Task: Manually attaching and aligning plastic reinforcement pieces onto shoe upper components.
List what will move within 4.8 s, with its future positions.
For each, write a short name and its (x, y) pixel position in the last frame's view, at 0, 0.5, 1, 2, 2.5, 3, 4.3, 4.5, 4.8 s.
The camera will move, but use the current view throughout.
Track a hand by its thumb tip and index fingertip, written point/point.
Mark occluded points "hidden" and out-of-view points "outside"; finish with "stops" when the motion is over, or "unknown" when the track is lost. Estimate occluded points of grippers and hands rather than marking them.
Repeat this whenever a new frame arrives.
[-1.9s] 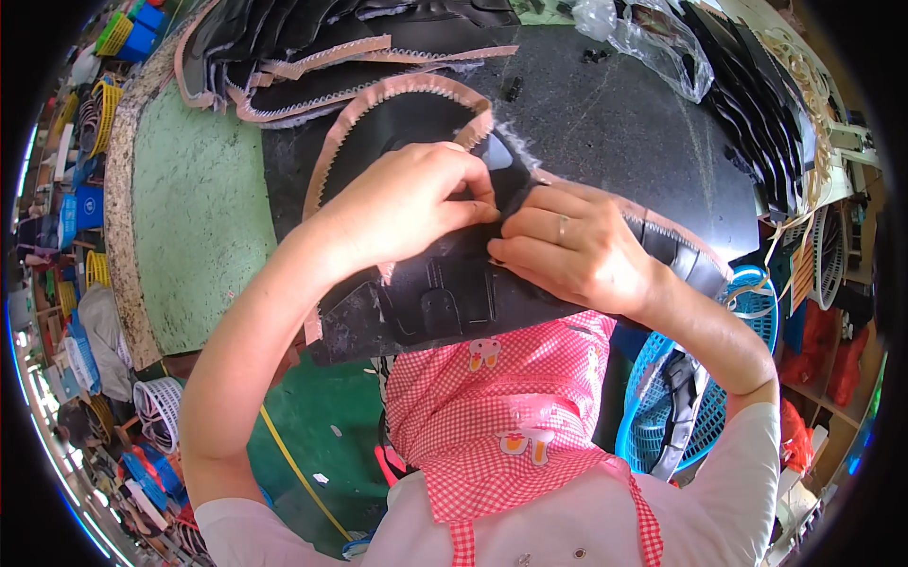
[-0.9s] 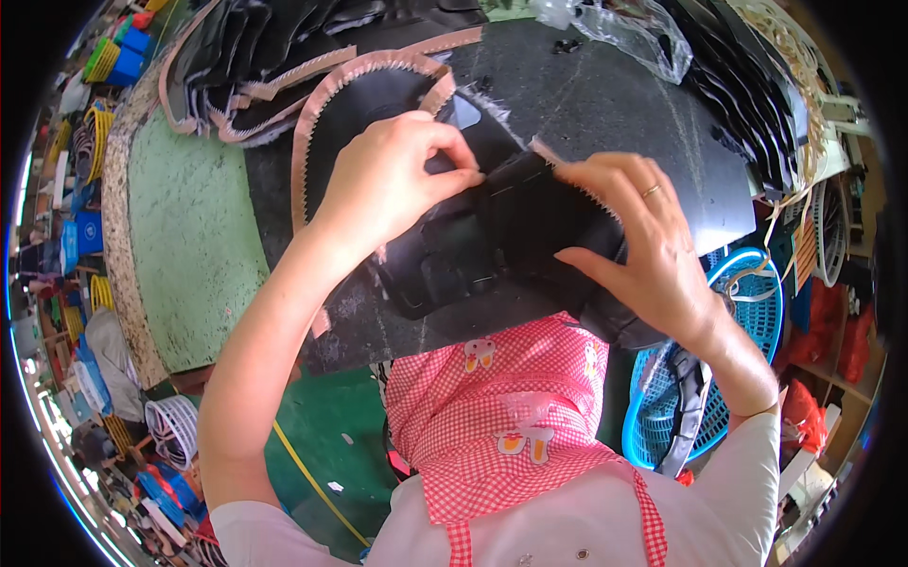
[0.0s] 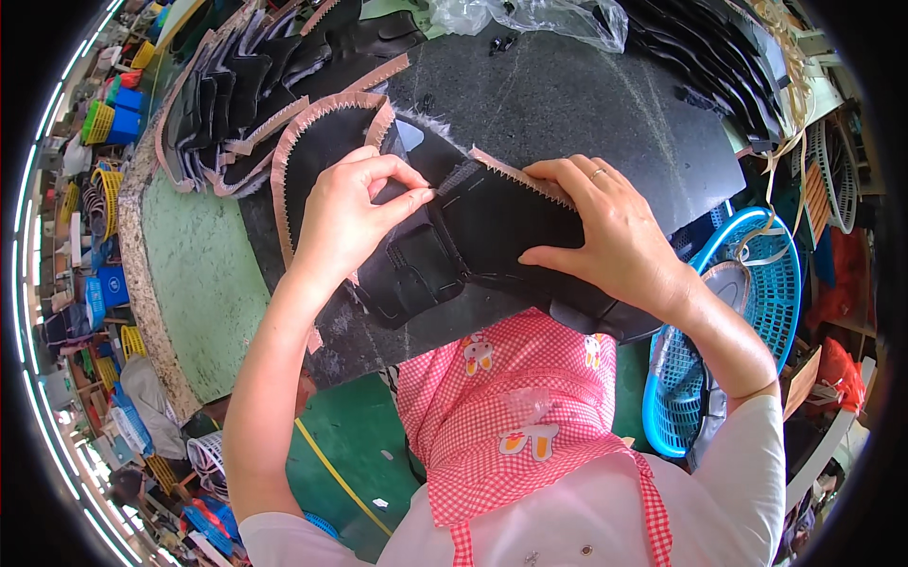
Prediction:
black shoe upper with pink trim and attached heel panel: (411, 220) (650, 303) (692, 324) (689, 269) hidden hidden hidden hidden hidden
black shoe vamp with pink trim: hidden hidden hidden hidden (255, 83) (231, 100) (312, 188) (301, 194) (310, 193)
left hand: (418, 200)/(413, 190) (400, 104)/(409, 58) (277, 115)/(269, 84) (341, 120)/(357, 76) (269, 96)/(253, 49) (228, 120)/(219, 104) (417, 229)/(424, 127) (401, 215)/(391, 176) (380, 197)/(383, 174)
right hand: (531, 249)/(537, 177) (730, 367)/(734, 355) (718, 328)/(729, 319) (709, 231)/(714, 241) (513, 68)/(501, 48) (558, 81)/(549, 77) (430, 194)/(447, 189) (421, 187)/(431, 181) (432, 178)/(421, 152)

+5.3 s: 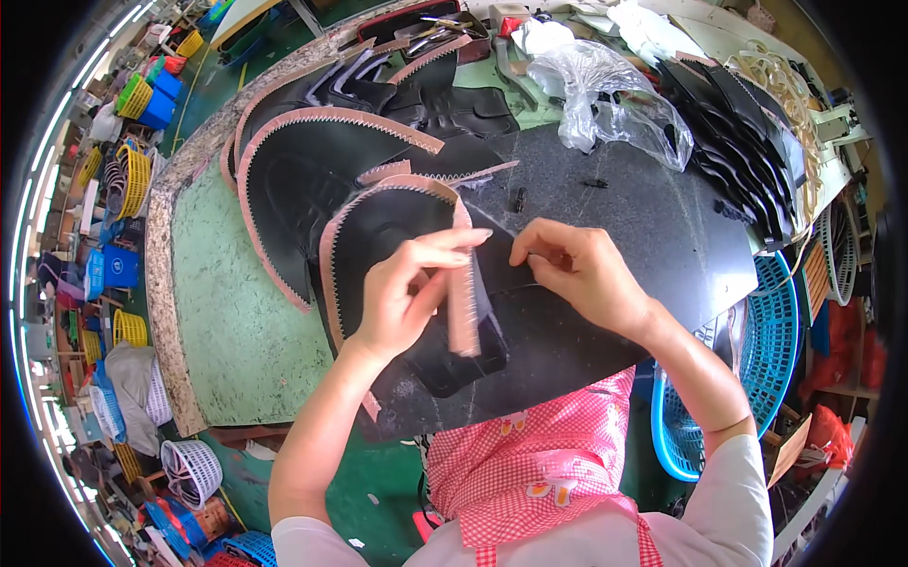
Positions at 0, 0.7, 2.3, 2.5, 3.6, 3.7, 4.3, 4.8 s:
black shoe vamp with pink trim: (404, 262) (407, 275) (409, 277) (426, 264) (474, 286) stops
black leather heel panel with pink trim: hidden hidden hidden (719, 156) (661, 296) (668, 295) (656, 295) (653, 288)
left hand: (454, 272)/(457, 258) (471, 314)/(479, 291) (468, 306)/(473, 291) (472, 304)/(478, 288) (513, 324)/(526, 305) (515, 327)/(528, 306) stops
right hand: (536, 265)/(524, 253) (504, 290)/(511, 284) (552, 280)/(549, 258) (687, 187)/(682, 160) (638, 295)/(644, 266) (650, 298)/(657, 269) (613, 310)/(614, 281) (610, 295)/(614, 271)

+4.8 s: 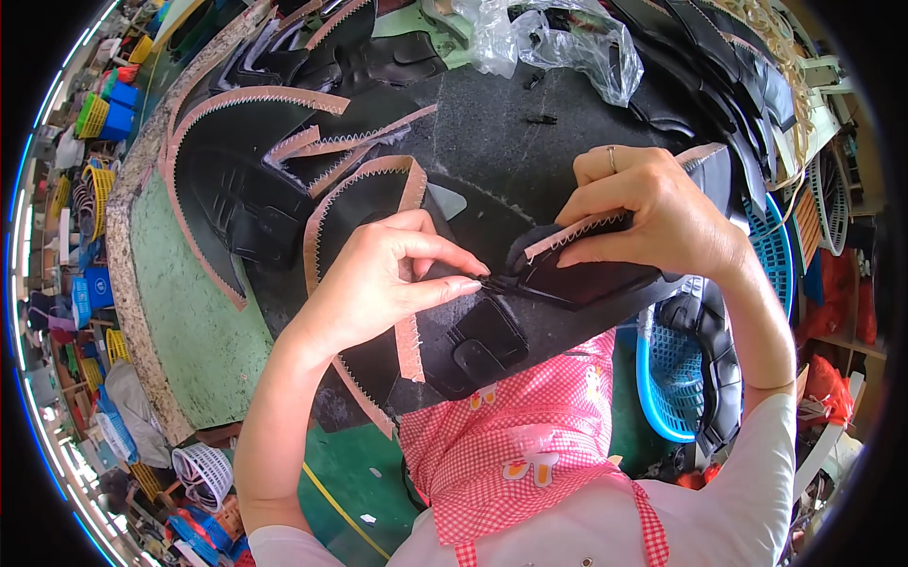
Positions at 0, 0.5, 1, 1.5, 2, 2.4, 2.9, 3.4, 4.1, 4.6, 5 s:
black leather heel panel with pink trim: (624, 241) (625, 241) (617, 239) (616, 245) (616, 248) (625, 239) (617, 238) (606, 292) (597, 300) (598, 304) (591, 293)
left hand: (468, 296)/(480, 268) (466, 289)/(481, 265) (467, 287)/(481, 263) (467, 287)/(475, 265) (471, 274)/(472, 259) (468, 256)/(461, 248) (474, 256)/(461, 241) (465, 251)/(458, 241) (461, 260)/(448, 247) (458, 258)/(449, 242) (442, 229)/(458, 226)
right hand: (570, 252)/(573, 222) (570, 251)/(574, 220) (559, 245)/(563, 211) (559, 251)/(563, 217) (558, 253)/(560, 217) (522, 297)/(501, 274) (513, 295)/(507, 281) (542, 364)/(540, 347) (563, 284)/(581, 236) (531, 321)/(521, 297) (528, 353)/(525, 341)

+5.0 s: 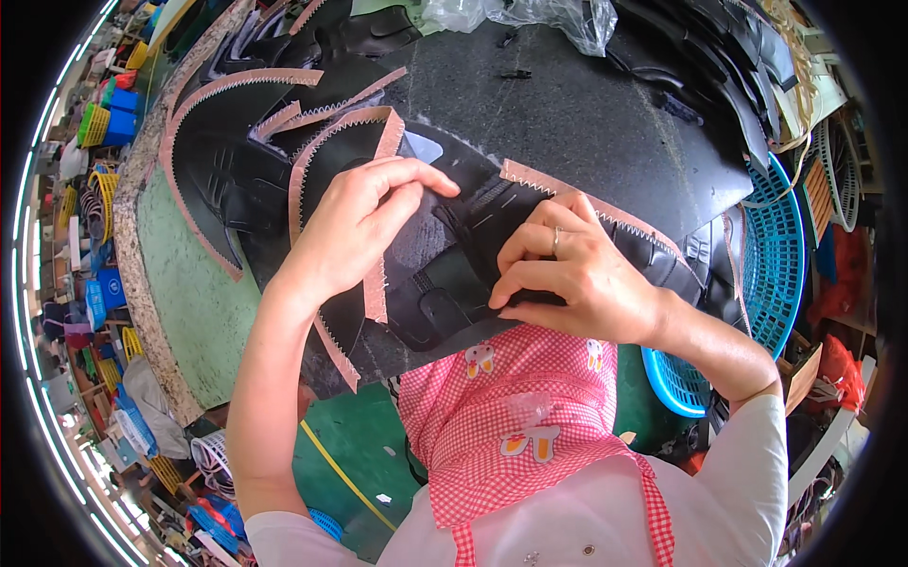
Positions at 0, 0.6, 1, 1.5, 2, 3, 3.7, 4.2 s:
black shoe vamp with pink trim: (386, 213) (388, 209) (393, 214) (399, 215) (675, 269) hidden hidden hidden
black shoe vamp with pink trim: (224, 149) (224, 149) (224, 149) (224, 149) (224, 149) (349, 208) (331, 206) (338, 224)
black leather heel panel with pink trim: (582, 248) (582, 249) (581, 251) (580, 258) (743, 356) hidden hidden hidden
left hand: (425, 188)/(442, 185) (452, 332)/(466, 301) (425, 338)/(479, 302) (429, 336)/(471, 319) (335, 223)/(318, 149) (370, 212)/(395, 113) (362, 198)/(356, 214) (395, 243)/(400, 213)
right hand: (518, 312)/(513, 298) (521, 277)/(509, 270) (534, 277)/(521, 279) (545, 239)/(555, 197) (733, 314)/(742, 300) (483, 146)/(499, 132) (439, 190)/(440, 149) (434, 247)/(442, 240)

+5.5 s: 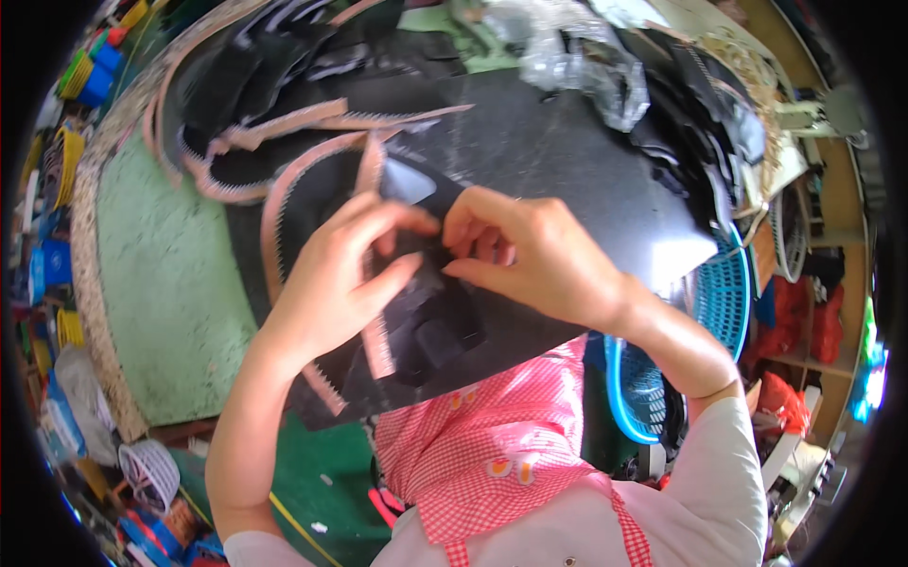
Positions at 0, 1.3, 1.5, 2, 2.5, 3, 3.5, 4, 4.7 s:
black shoe vamp with pink trim: (362, 241) (391, 240) (393, 239) (392, 240) (394, 242) (393, 243) (392, 244) (387, 248) (389, 250)
black leather heel panel with pink trim: hidden (600, 244) (585, 253) (584, 254) (584, 256) (586, 256) (586, 258) (579, 260) (578, 264)
left hand: (407, 266)/(419, 234) (446, 286)/(454, 263) (449, 290)/(456, 262) (448, 286)/(458, 260) (445, 280)/(456, 259) (442, 283)/(448, 260) (442, 280)/(449, 259) (442, 280)/(450, 263) (444, 294)/(447, 270)
right hand: (461, 269)/(464, 237) (571, 248)/(579, 203) (549, 274)/(552, 230) (545, 272)/(548, 234) (543, 279)/(544, 240) (531, 273)/(539, 242) (530, 283)/(539, 253) (532, 284)/(541, 251) (527, 290)/(535, 257)

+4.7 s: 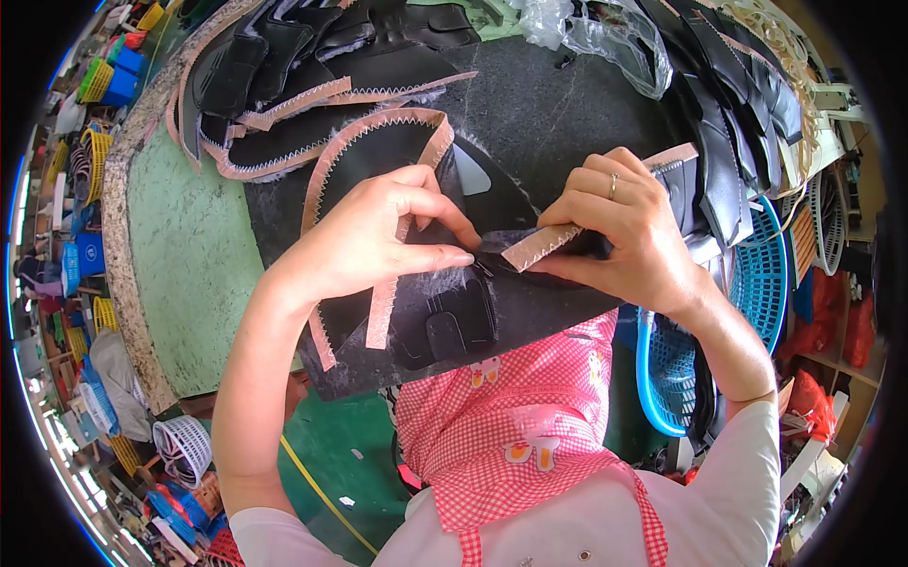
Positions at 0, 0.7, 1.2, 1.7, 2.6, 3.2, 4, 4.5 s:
black shoe vamp with pink trim: (400, 220) (399, 220) (398, 220) (399, 218) (399, 215) (392, 201) (586, 290) (688, 300)
black leather heel panel with pink trim: (603, 237) (603, 239) (600, 237) (603, 218) (604, 219) (582, 258) (707, 355) hidden
left hand: (461, 265)/(465, 241) (458, 269)/(462, 242) (459, 258)/(462, 239) (463, 237)/(458, 230) (468, 252)/(464, 233) (455, 215)/(445, 200) (350, 126)/(342, 67) (261, 62)/(231, 32)
right hand: (548, 263)/(555, 228) (542, 262)/(555, 234) (542, 260)/(552, 231) (504, 272)/(487, 246) (504, 276)/(497, 261) (586, 267)/(601, 230) (712, 333)/(717, 319) (714, 246)/(711, 233)

